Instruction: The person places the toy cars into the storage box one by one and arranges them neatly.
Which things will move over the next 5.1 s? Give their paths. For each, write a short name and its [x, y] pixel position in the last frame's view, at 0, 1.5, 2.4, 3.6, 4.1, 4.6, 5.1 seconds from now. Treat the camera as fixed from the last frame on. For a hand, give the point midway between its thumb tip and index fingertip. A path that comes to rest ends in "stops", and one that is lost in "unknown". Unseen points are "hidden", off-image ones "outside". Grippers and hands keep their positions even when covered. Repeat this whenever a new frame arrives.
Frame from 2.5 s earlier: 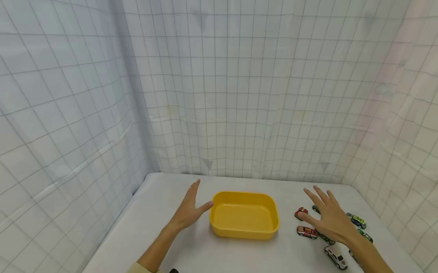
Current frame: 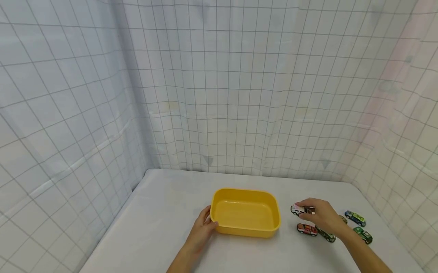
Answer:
white toy ambulance car: [302, 209] [247, 200] [228, 203] stops
right hand: [289, 211] [237, 201] [220, 203] [223, 200] [231, 196] [242, 195] [253, 197]

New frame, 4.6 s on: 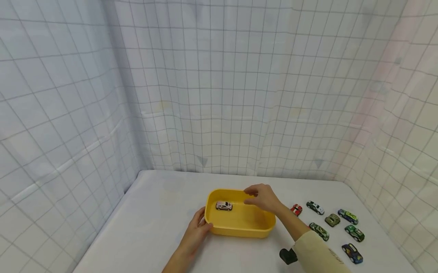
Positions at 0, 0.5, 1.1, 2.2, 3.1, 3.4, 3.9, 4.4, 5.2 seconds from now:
dark blue toy car with yellow markings: [352, 253] [352, 253] [352, 253] [352, 253] [352, 253] [352, 253] [352, 253] [351, 252] [347, 238]
right hand: [237, 196] [248, 197] [258, 201] [283, 213] [310, 224] [322, 228] [336, 239] [339, 248] [335, 236]

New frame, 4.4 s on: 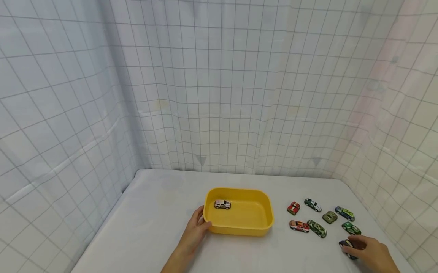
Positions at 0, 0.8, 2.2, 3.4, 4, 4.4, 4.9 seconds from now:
dark blue toy car with yellow markings: [348, 249] [344, 236] [268, 197] [241, 205] stops
right hand: [336, 245] [332, 233] [258, 197] [229, 205] [229, 204] [231, 202] [236, 199]

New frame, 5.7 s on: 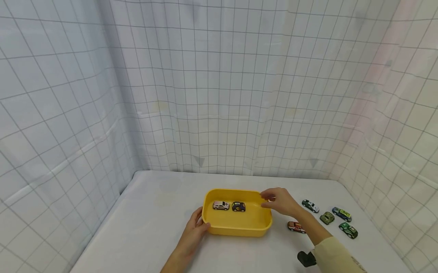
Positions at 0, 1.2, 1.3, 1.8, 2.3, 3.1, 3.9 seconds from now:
green patterned toy race car: [314, 229] [314, 229] [314, 229] [314, 229] [313, 228] [309, 211] [283, 198]
right hand: [254, 200] [294, 213] [297, 215] [306, 223] [307, 228] [301, 211] [274, 198]

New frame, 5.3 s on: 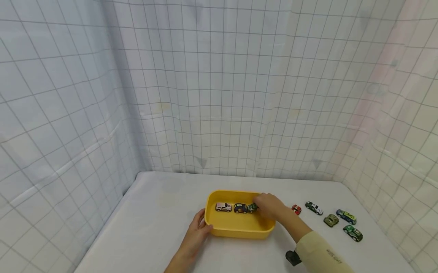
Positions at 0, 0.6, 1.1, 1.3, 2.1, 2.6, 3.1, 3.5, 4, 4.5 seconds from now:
long red and white toy car: [300, 229] [300, 229] [300, 229] [300, 229] [300, 229] [300, 229] [300, 229] [302, 228] [300, 222] [285, 205]
right hand: [249, 208] [245, 209] [244, 204] [246, 202] [264, 201] [283, 213] [293, 229] [294, 229] [292, 223] [276, 206]

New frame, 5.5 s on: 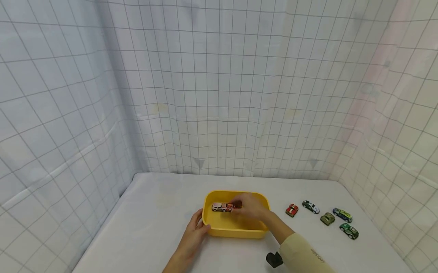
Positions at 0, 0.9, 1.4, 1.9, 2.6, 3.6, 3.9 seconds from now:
long red and white toy car: [229, 207] [217, 216] stops
right hand: [223, 208] [211, 216] [212, 215] [222, 208] [248, 201] [282, 203] [282, 207]

